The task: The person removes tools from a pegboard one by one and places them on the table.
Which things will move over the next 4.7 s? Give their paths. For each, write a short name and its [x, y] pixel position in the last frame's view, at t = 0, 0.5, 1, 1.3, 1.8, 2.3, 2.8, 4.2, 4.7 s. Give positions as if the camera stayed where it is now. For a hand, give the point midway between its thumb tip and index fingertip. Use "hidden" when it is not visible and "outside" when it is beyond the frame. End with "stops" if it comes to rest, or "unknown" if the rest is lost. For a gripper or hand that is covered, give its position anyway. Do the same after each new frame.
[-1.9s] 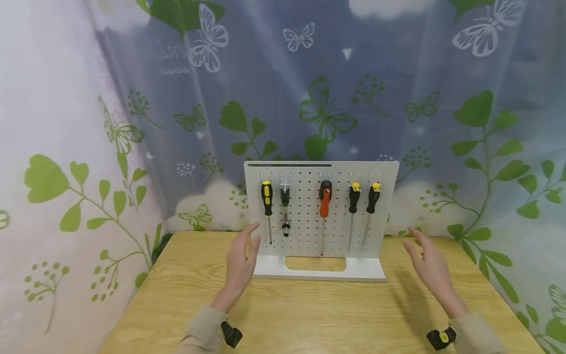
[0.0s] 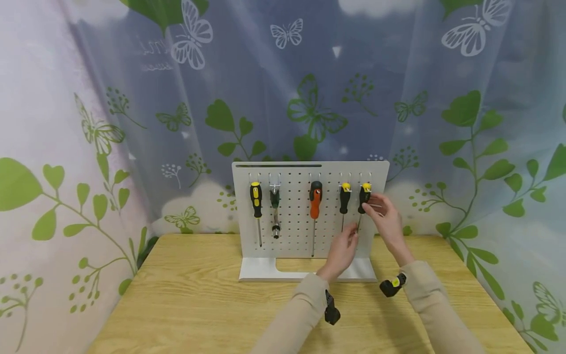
black screwdriver with yellow cap: [362, 212] [364, 215] [368, 217] [370, 219] [372, 221] [374, 221] [374, 238] [376, 302] [375, 316]
left hand: [354, 226] [358, 230] [363, 235] [367, 238] [370, 240] [372, 241] [373, 256] [377, 317] [379, 327]
right hand: [363, 197] [363, 198] [364, 200] [366, 201] [369, 201] [371, 201] [370, 216] [369, 278] [367, 291]

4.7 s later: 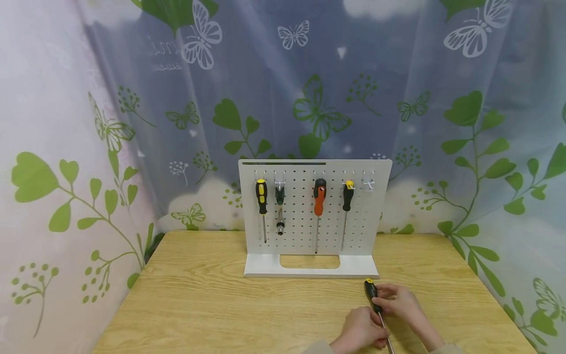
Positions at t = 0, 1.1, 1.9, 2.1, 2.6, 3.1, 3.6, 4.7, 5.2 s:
black screwdriver with yellow cap: [347, 210] [347, 210] [347, 210] [347, 210] [347, 210] [347, 210] [347, 211] [353, 217] [357, 219]
right hand: [370, 287] [369, 286] [370, 257] [368, 243] [361, 215] [354, 197] [348, 195] [351, 199] [353, 199]

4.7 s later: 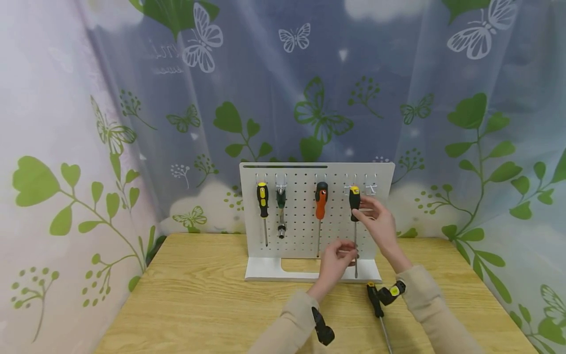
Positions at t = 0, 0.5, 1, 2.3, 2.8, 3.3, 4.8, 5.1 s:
black screwdriver with yellow cap: [356, 220] [359, 223] [361, 225] [358, 265] [357, 281] [358, 297] [351, 314] [351, 315]
left hand: [353, 245] [358, 249] [360, 252] [357, 292] [358, 309] [359, 322] [354, 337] [355, 338]
right hand: [353, 202] [356, 202] [357, 205] [354, 240] [353, 256] [352, 271] [345, 287] [345, 287]

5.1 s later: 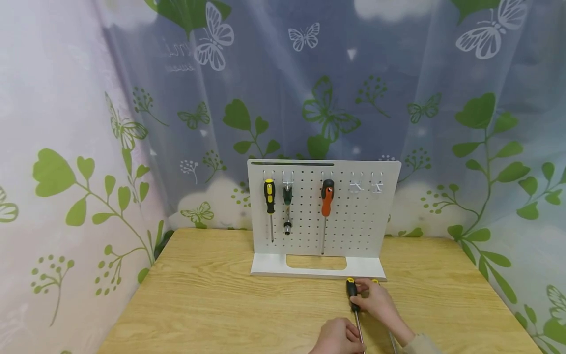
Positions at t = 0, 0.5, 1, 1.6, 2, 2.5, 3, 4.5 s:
left hand: [359, 334] [358, 333] [353, 326] [337, 294] [326, 263] [317, 235] [320, 230] [327, 239]
right hand: [349, 284] [349, 285] [350, 285] [352, 271] [348, 246] [342, 220] [335, 203] [329, 202]

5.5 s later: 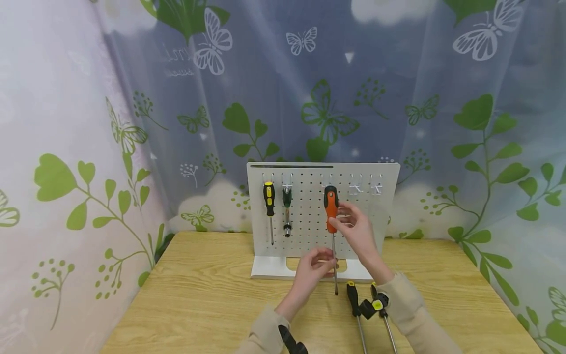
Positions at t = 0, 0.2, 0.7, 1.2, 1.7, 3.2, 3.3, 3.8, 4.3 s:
orange and black screwdriver: [333, 231] [332, 235] [331, 249] [328, 270] [326, 288] [325, 316] stops
left hand: [333, 253] [333, 257] [330, 272] [328, 292] [327, 312] [326, 337] stops
right hand: [331, 209] [331, 213] [330, 223] [327, 243] [325, 262] [324, 290] stops

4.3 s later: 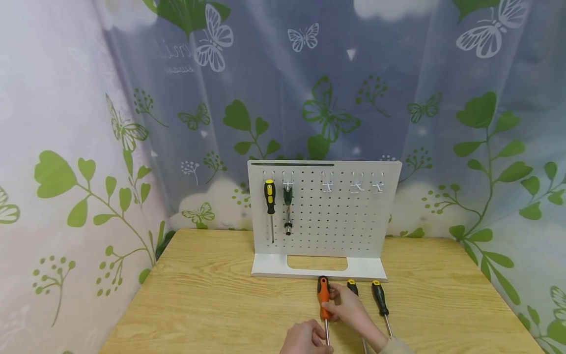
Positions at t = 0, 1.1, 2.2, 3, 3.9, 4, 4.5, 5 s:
green-handled ratchet wrench: [288, 209] [288, 209] [288, 209] [288, 211] [291, 216] [290, 217] [289, 220] [291, 231]
left hand: [326, 335] [302, 285] [286, 220] [289, 216] [290, 225] [289, 226] [288, 229] [290, 242]
right hand: [324, 289] [324, 263] [305, 211] [295, 196] [290, 198] [290, 198] [288, 200] [288, 211]

